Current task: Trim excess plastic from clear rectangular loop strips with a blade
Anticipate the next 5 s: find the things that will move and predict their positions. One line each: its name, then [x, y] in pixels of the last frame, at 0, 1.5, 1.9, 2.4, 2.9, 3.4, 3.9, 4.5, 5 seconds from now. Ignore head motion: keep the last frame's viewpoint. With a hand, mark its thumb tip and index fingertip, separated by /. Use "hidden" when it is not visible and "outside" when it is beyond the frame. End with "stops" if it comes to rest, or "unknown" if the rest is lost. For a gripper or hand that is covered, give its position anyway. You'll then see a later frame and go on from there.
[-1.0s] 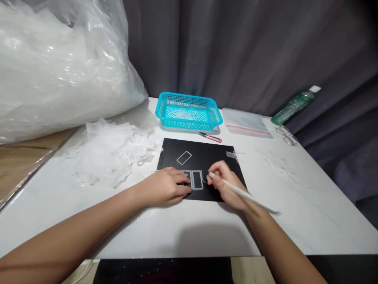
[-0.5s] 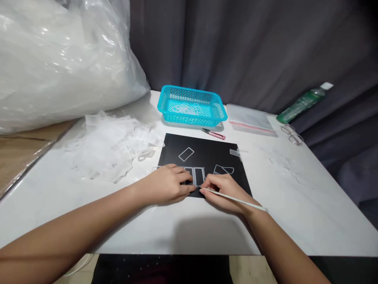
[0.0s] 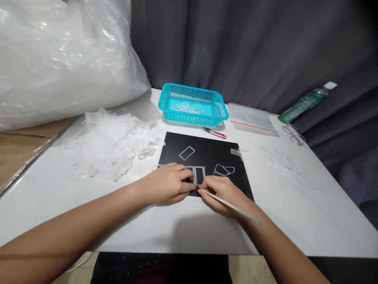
white-handled blade: [228, 204] [226, 200] [271, 174] [301, 151] [262, 170] [291, 164] [238, 160] [225, 196] [260, 190]
clear plastic strip of rectangular loops: [193, 175] [192, 176] [190, 175] [189, 172] [194, 176] [194, 179] [190, 183] [184, 182] [185, 185]
clear rectangular plastic loop: hidden hidden [246, 152] [231, 148] [206, 164] [241, 164] [203, 153] stops
left hand: [189, 190]/[196, 189] [186, 190]/[197, 190] [183, 189]/[197, 189] [187, 194]/[192, 190] [194, 176]/[189, 183] [195, 178]/[189, 183] [194, 198]/[195, 177] [182, 174]/[179, 175] [187, 172]/[184, 174]
right hand: [204, 191]/[206, 195] [201, 189]/[202, 194] [248, 154]/[243, 155] [252, 133]/[254, 141] [221, 156]/[225, 162] [241, 156]/[246, 162] [210, 150]/[212, 153] [201, 177]/[204, 180] [234, 163]/[240, 169]

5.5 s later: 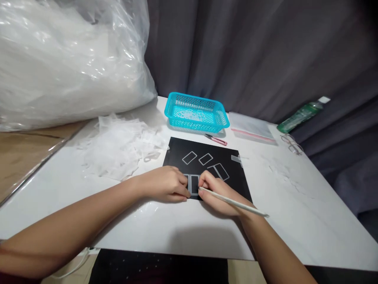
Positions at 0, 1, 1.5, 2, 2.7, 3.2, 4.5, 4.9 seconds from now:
white-handled blade: [233, 202] [222, 221] [295, 180] [286, 179] [271, 177] [291, 185] [238, 200] [276, 183]
clear plastic strip of rectangular loops: [190, 185] [189, 183] [188, 184] [188, 173] [198, 180] [180, 183] [187, 181] [192, 179]
clear rectangular plastic loop: hidden hidden [257, 157] [241, 162] [216, 171] [246, 198] [202, 157] [202, 157]
left hand: [187, 198]/[190, 201] [180, 196]/[191, 202] [181, 196]/[191, 201] [189, 192]/[189, 195] [197, 179]/[192, 190] [187, 158]/[187, 170] [183, 192]/[181, 180] [187, 189]/[189, 183]
right hand: [203, 192]/[203, 190] [203, 189]/[201, 196] [285, 155]/[284, 151] unknown

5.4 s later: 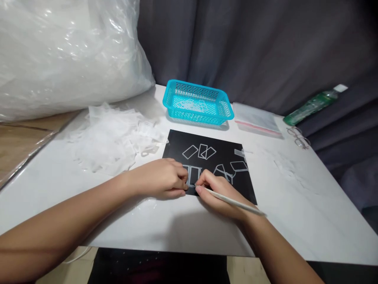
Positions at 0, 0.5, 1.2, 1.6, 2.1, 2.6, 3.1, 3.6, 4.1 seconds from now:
white-handled blade: [232, 201] [222, 206] [250, 201] [300, 178] [250, 179] [244, 182] [270, 176] [280, 173] [260, 179]
clear rectangular plastic loop: hidden hidden [219, 161] [255, 149] [203, 171] [201, 174] [223, 169] [234, 165] [216, 169]
left hand: [185, 193]/[184, 192] [182, 193]/[186, 193] [181, 188]/[189, 192] [180, 191]/[189, 192] [198, 186]/[197, 183] [201, 187]/[199, 190] [197, 189]/[192, 196] [197, 187]/[191, 195] [194, 197]/[197, 197]
right hand: [196, 190]/[200, 191] [198, 193]/[200, 196] [227, 171]/[228, 173] [274, 147]/[277, 153] [221, 163]/[226, 172] [218, 163]/[223, 174] [231, 158]/[238, 167] [241, 156]/[249, 165] [226, 160]/[230, 169]

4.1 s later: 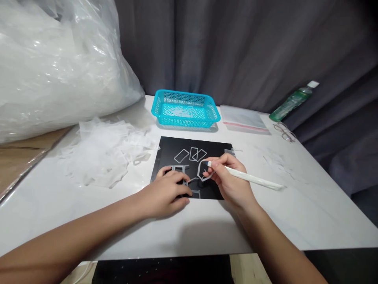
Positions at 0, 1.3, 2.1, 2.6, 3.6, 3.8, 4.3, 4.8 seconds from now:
white-handled blade: [243, 175] [240, 185] [242, 189] [242, 190] [239, 191] [241, 193] [239, 225] [245, 196]
clear rectangular plastic loop: [204, 170] [188, 190] [186, 198] [189, 190] [188, 193] stops
left hand: [187, 200]/[191, 200] [187, 186]/[184, 195] [195, 199]/[186, 198] [194, 196]/[188, 192] [197, 200]/[182, 191] [198, 200]/[182, 192] [197, 197]/[196, 205] [198, 200]/[195, 205]
right hand: [212, 161]/[217, 169] [204, 173]/[211, 181] [203, 181]/[204, 179] [202, 187]/[204, 183] [198, 193]/[204, 192] [198, 194]/[204, 194] [204, 187]/[200, 188] [198, 195]/[202, 193]

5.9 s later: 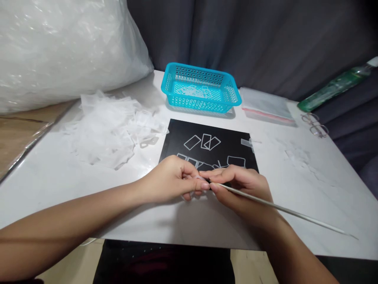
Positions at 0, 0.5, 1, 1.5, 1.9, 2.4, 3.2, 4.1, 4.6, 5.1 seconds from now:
white-handled blade: [279, 207] [258, 226] [272, 191] [271, 197] [271, 196] [268, 203] [272, 190] [264, 214] [288, 214] [295, 219]
clear rectangular plastic loop: [201, 183] [198, 184] [192, 181] [193, 180] [195, 179] [194, 179] [195, 180] [197, 179] [195, 170] [169, 174]
left hand: [209, 188]/[202, 195] [210, 188]/[204, 196] [213, 193]/[201, 193] [210, 194]/[197, 194] [209, 190]/[198, 194] [210, 190]/[201, 194] [211, 188]/[200, 193] [214, 192]/[202, 194] [208, 159]/[192, 183] [192, 147]/[168, 181]
right hand: [210, 188]/[211, 187] [213, 176]/[210, 176] [217, 182]/[221, 180] [212, 187]/[215, 188] [209, 185]/[213, 186] [209, 183]/[210, 184] [213, 180]/[218, 181] [210, 180]/[210, 181] [226, 174]/[229, 169] [223, 180]/[224, 179]

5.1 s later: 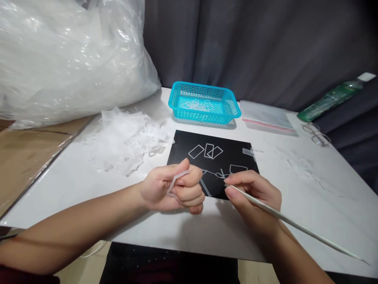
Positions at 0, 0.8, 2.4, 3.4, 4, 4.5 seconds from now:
white-handled blade: [291, 222] [283, 211] [266, 187] [250, 205] [253, 198] [240, 189]
clear rectangular plastic loop: [176, 181] [184, 155] [197, 154] stops
left hand: [197, 156]/[176, 185] [182, 139]/[190, 147] unknown
right hand: [225, 187]/[226, 185] [223, 175]/[224, 176] [248, 164]/[252, 164] [233, 183]/[238, 182] [218, 182]/[216, 180] [214, 189]/[215, 194]

